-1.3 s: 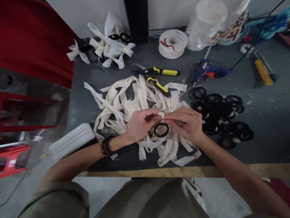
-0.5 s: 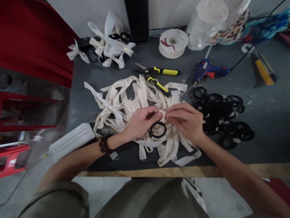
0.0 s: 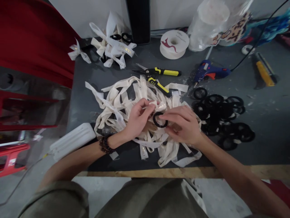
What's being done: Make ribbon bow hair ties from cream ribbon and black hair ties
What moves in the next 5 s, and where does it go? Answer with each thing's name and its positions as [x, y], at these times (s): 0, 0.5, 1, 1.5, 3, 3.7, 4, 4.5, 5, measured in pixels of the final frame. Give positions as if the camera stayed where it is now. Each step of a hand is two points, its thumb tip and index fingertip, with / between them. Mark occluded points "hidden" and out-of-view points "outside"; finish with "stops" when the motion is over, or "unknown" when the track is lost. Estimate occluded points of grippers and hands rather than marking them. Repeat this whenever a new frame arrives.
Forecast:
cream ribbon bow on black hair tie: [159, 114] [171, 107] [168, 108] [168, 108] [165, 113] [165, 114] stops
left hand: [155, 103]/[150, 110] [161, 113]/[151, 108] [162, 114]/[160, 112] [158, 108]/[158, 107] [162, 118]/[160, 109] [160, 115]/[161, 116] [161, 118]/[159, 118] [164, 119]/[164, 120] [166, 122]/[163, 118]
right hand: [168, 121]/[161, 117] [177, 107]/[180, 92] [174, 106]/[175, 97] [185, 104]/[176, 97] [168, 117]/[168, 118] [166, 118]/[166, 120] [167, 118]/[166, 119] [168, 118]/[165, 117] [168, 116]/[165, 116]

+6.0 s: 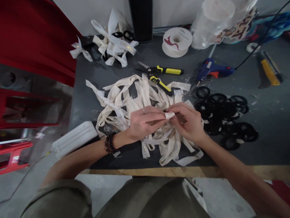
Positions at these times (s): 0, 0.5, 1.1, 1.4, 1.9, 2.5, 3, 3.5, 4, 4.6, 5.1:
cream ribbon bow on black hair tie: [169, 114] [170, 115] [166, 114] [166, 114] [165, 113] [164, 112] [168, 110] [170, 111] [172, 110] [170, 111] [171, 109]
left hand: [167, 120]/[168, 118] [166, 121]/[171, 118] [169, 120]/[166, 118] [168, 121]/[160, 122] [167, 120]/[165, 107] [157, 105]/[152, 104] [164, 113]/[162, 105] [165, 115]/[162, 111] [166, 114]/[166, 110] [164, 111]/[156, 118] [166, 112]/[162, 115]
right hand: [170, 114]/[168, 115] [170, 115]/[168, 115] [169, 114]/[167, 115] [169, 115]/[167, 116] [166, 119]/[168, 117] [171, 115]/[176, 107] [167, 117]/[178, 97] [168, 116]/[176, 92] [168, 114]/[176, 93] [166, 118]/[175, 93] [169, 112]/[177, 92]

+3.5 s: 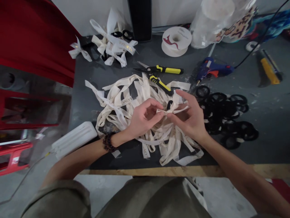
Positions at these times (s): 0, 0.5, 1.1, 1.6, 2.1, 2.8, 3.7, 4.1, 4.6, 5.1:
left hand: [165, 114]/[162, 111] [165, 114]/[165, 110] [164, 110]/[156, 118] [166, 111]/[161, 114] [166, 114]/[159, 118] [164, 116]/[162, 105] [164, 111]/[161, 111] [164, 113]/[162, 113] stops
right hand: [168, 115]/[176, 91] [168, 114]/[176, 92] [166, 117]/[174, 93] [169, 112]/[177, 91] [167, 114]/[173, 100] [172, 112]/[176, 106] [174, 117]/[167, 121] [170, 116]/[168, 122] [164, 117]/[168, 112] [164, 118]/[165, 115]

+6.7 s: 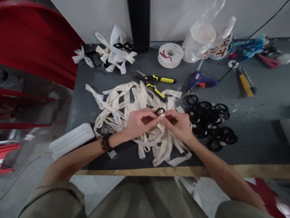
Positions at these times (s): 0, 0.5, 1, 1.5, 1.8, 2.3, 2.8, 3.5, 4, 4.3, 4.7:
left hand: [159, 120]/[158, 118] [158, 117]/[156, 118] [159, 115]/[155, 115] [161, 123]/[154, 113] [161, 121]/[155, 106] [159, 116]/[153, 106] [159, 114]/[153, 120] [158, 116]/[152, 125] [156, 113]/[153, 116] [162, 121]/[152, 107] [162, 123]/[158, 109]
right hand: [162, 117]/[161, 119] [159, 119]/[159, 118] [165, 118]/[163, 113] [166, 116]/[168, 115] [165, 116]/[170, 114] [160, 121]/[165, 107] [164, 116]/[165, 114] [159, 122]/[160, 109] [164, 117]/[166, 107] [162, 118]/[166, 109] [163, 116]/[166, 106]

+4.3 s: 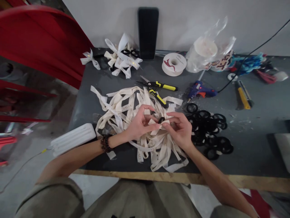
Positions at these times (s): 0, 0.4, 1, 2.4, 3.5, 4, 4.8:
cream ribbon bow on black hair tie: [161, 123] [161, 123] [163, 120] [160, 117] [159, 118] [161, 119] [121, 38]
left hand: [161, 127]/[152, 112] [161, 129]/[159, 115] [160, 125]/[160, 120] [153, 116]/[157, 109] [157, 121]/[154, 110] [159, 126]/[152, 110] [123, 55]/[109, 26]
right hand: [162, 124]/[166, 115] [163, 122]/[167, 113] [161, 124]/[167, 109] [167, 120]/[171, 107] [162, 123]/[166, 111] [170, 117]/[166, 113] [171, 115]/[165, 115]

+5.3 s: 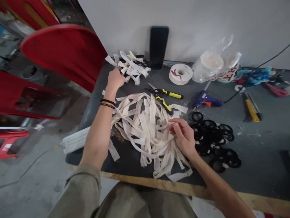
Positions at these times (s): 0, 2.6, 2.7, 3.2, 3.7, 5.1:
strip of cream ribbon: [127, 133] [165, 129] [164, 127] [161, 133] [167, 119] [142, 100]

